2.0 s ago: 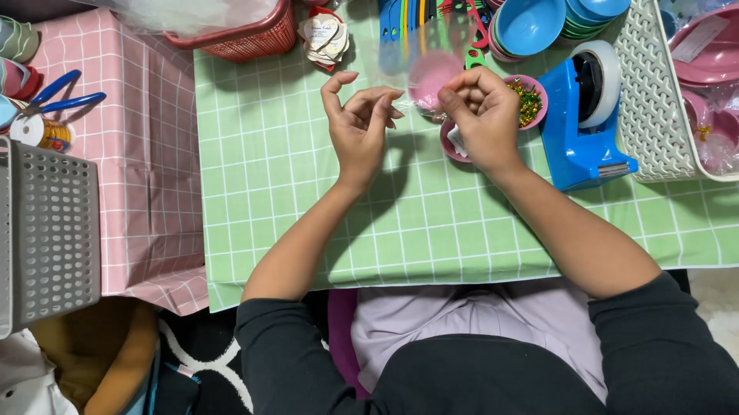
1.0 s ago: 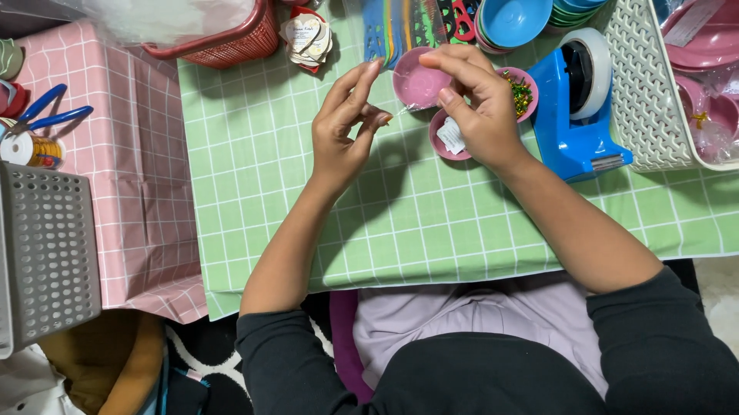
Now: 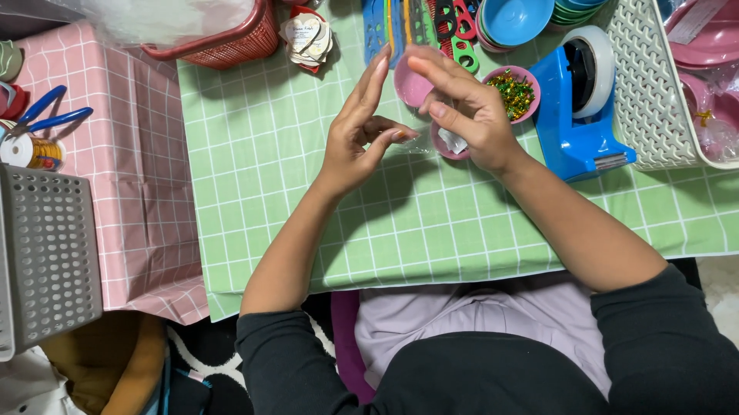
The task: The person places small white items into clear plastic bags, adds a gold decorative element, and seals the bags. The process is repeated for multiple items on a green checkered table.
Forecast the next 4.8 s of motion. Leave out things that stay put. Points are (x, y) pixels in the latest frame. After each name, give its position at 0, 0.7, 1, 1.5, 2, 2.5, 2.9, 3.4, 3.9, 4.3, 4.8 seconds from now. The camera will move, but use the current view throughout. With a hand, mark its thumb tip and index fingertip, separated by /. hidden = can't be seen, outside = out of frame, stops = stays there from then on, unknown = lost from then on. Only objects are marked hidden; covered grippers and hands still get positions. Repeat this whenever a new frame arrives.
clear plastic bag: (410, 104) (405, 107) (402, 114) (378, 160) (390, 178) (389, 176) (386, 182) (383, 189) (394, 181) (392, 164) (400, 164)
small pink bowl: (418, 80) (418, 80) (418, 80) (418, 80) (425, 87) (436, 68) (432, 92) (418, 99) (404, 105) (409, 95) (400, 110)
left hand: (400, 124)/(387, 65) (408, 145)/(362, 50) (411, 158)/(366, 53) (366, 112)/(348, 78) (388, 141)/(384, 139) (383, 134)/(376, 112) (378, 136)/(364, 130) (380, 143)/(380, 142) (392, 147)/(390, 134) (394, 133)/(389, 108) (395, 122)/(384, 77)
right hand: (426, 106)/(409, 65) (420, 108)/(460, 12) (422, 103)/(438, 27) (436, 77)/(432, 56) (438, 68)/(442, 59) (461, 50)/(467, 53) (440, 84)/(446, 77) (439, 77)/(438, 79) (438, 100)/(442, 102) (445, 92)/(448, 102) (420, 100)/(411, 76)

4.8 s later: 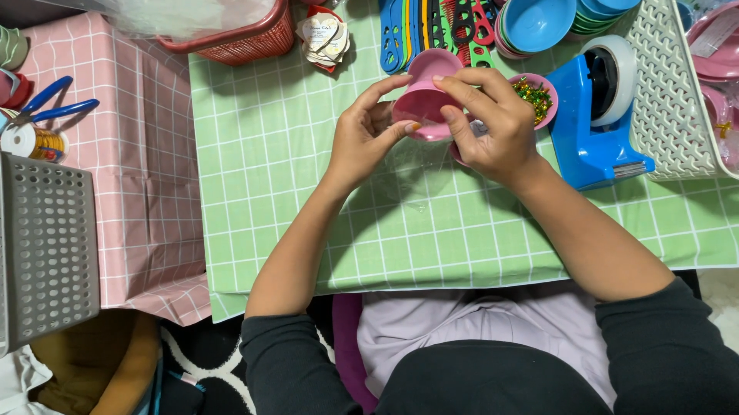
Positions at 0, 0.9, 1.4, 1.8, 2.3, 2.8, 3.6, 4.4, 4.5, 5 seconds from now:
clear plastic bag: (421, 167) (409, 185) (404, 179) (408, 179) (416, 179) (420, 178) (441, 151) (462, 182) (470, 186) (444, 174)
small pink bowl: (425, 113) (414, 125) (407, 121) (408, 120) (412, 124) (413, 124) (445, 93) (463, 148) (467, 155) (447, 167)
pink bowl of white labels: (475, 141) (472, 140) (464, 115) stops
small white paper label: hidden hidden hidden (473, 105) (419, 104) (407, 122) (442, 92) (464, 147) (469, 155) (445, 162)
left hand: (417, 125)/(409, 80) (404, 129)/(412, 97) (391, 132)/(405, 107) (390, 135)/(404, 103) (400, 144)/(409, 92) (405, 148)/(413, 95) (411, 95)/(423, 60) (436, 121)/(430, 123) (439, 127)/(433, 126) (440, 118)/(434, 118)
right hand: (447, 103)/(440, 79) (474, 154)/(477, 141) (468, 119)/(470, 96) (483, 98)/(480, 95) (433, 100)/(437, 97) (412, 113)/(412, 111) (467, 94)/(462, 53) (495, 114)/(490, 122) (498, 111)/(492, 127) (465, 153)/(466, 134)

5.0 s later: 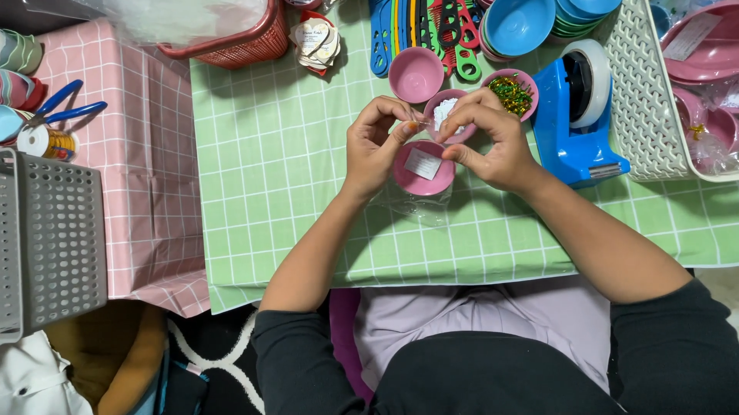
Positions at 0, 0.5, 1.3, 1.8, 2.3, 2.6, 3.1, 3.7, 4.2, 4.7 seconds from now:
clear plastic bag: (421, 175) (415, 167) (450, 129) (462, 135) (435, 112) (432, 115) (425, 128) (423, 143) (431, 149) (435, 160)
small pink bowl: (424, 168) (412, 182) (435, 146) (435, 145) (421, 135) (430, 142) (425, 150) (423, 164) (430, 165) (436, 177)
small white paper label: (423, 164) (407, 177) (432, 144) (427, 147) (417, 138) (428, 142) (425, 151) (423, 166) (426, 167) (433, 178)
left hand: (417, 122)/(412, 121) (416, 122)/(413, 122) (472, 165)/(421, 100) (445, 165)/(435, 107) (459, 154)/(406, 98) (432, 153)/(393, 92) (428, 129)/(405, 97) (385, 110)/(387, 92) (441, 138)/(432, 117) (438, 141)/(437, 135)
right hand: (440, 155)/(443, 136) (423, 176)/(437, 156) (463, 133)/(481, 125) (511, 96)/(532, 53) (450, 139)/(495, 56) (449, 137)/(468, 70) (435, 131)/(426, 113) (435, 140)/(426, 126) (450, 124)/(430, 131) (460, 121)/(441, 140)

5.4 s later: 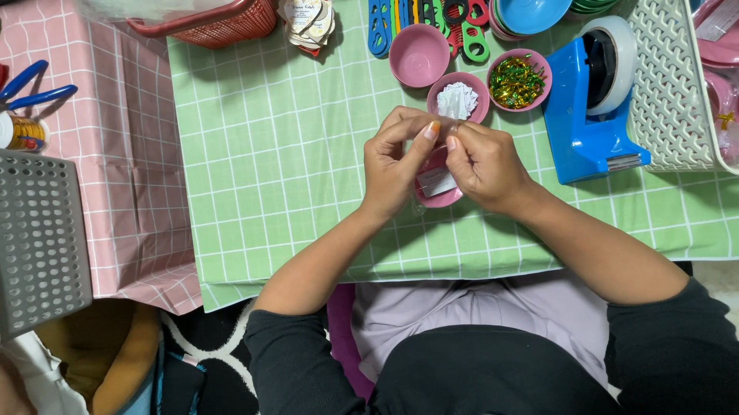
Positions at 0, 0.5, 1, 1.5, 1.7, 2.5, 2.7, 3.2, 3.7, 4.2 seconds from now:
clear plastic bag: (440, 159) (452, 159) (453, 160) (452, 162) (446, 170) (449, 187) (450, 187) (457, 188) (426, 159) (426, 161)
small pink bowl: (439, 179) (454, 184) (458, 184) (453, 186) (448, 177) (453, 200) (454, 200) (460, 198) (428, 169) (428, 171)
small white paper label: (436, 182) (455, 189) (459, 189) (454, 191) (452, 196) (446, 214) (449, 214) (462, 206) (429, 181) (428, 184)
left hand: (437, 126)/(445, 125) (441, 134)/(442, 123) (437, 130)/(438, 114) (454, 144)/(435, 88) (457, 146)/(456, 100) (440, 156)/(442, 187) (442, 155)/(445, 188) (453, 182)/(461, 178) (419, 136)/(437, 133) (421, 139)/(440, 134)
right hand: (453, 137)/(456, 158) (454, 138)/(459, 154) (450, 142)/(457, 156) (451, 142)/(438, 150) (454, 137)/(427, 140) (451, 149)/(424, 150) (452, 151)/(424, 149) (454, 138)/(430, 140) (525, 88)/(510, 80) (517, 81)/(509, 82)

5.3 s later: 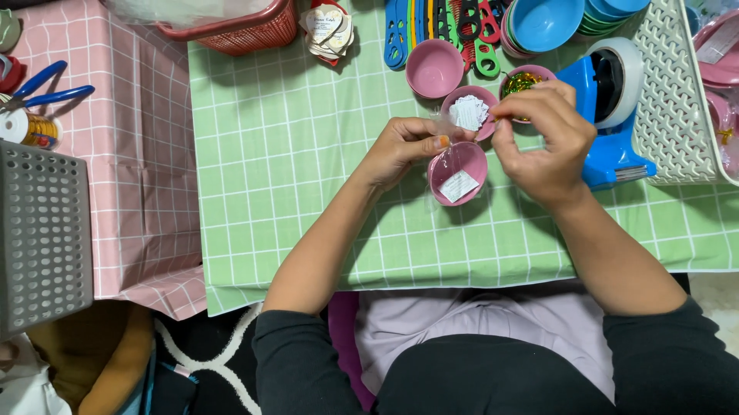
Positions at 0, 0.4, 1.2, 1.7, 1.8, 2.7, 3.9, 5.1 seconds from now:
gold twist tie: (490, 118) (467, 131) (471, 127) (463, 134) (462, 132) (453, 139) (461, 137) (462, 137)
left hand: (454, 140)/(460, 134) (453, 146)/(460, 143) (451, 151)/(462, 146) (455, 132)/(457, 136) (453, 130)/(455, 133) (455, 137)/(449, 114) (459, 140)/(455, 115) (456, 132)/(461, 138)
right hand: (501, 115)/(493, 116) (472, 127)/(472, 132) (492, 116)/(487, 128) (468, 135)/(474, 142) (467, 135)/(472, 141) (461, 135)/(460, 144) (463, 142)/(469, 137) (461, 139)/(466, 134)

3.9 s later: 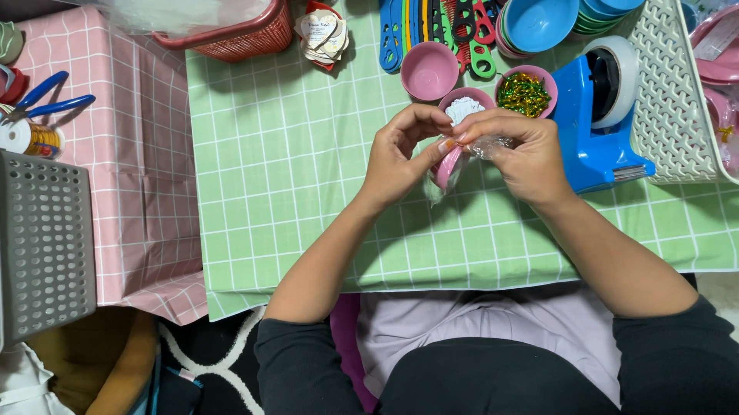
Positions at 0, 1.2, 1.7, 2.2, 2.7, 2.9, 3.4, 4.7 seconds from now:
clear plastic bag: (456, 161) (459, 164) (471, 160) (491, 147) (473, 160) (474, 162) (468, 164) (459, 174)
small pink bowl: (447, 167) (450, 171) (464, 167) (475, 162) (465, 164) (467, 169) (464, 171) (457, 182)
gold twist tie: (455, 141) (455, 141) (472, 137) (470, 141) (471, 143) (467, 140) (473, 140) (471, 158)
left hand: (453, 143)/(448, 119) (448, 136)/(453, 142) (482, 167)/(469, 151) (479, 161)/(478, 171) (470, 153)/(459, 141) (465, 151)/(461, 133) (467, 150)/(466, 140) (476, 158)/(472, 153)
right hand: (456, 145)/(463, 141) (454, 143)/(459, 138) (471, 134)/(480, 129) (469, 138)/(476, 131) (472, 137)/(479, 136) (469, 135)/(476, 132) (474, 127)/(478, 118) (466, 136)/(481, 132)

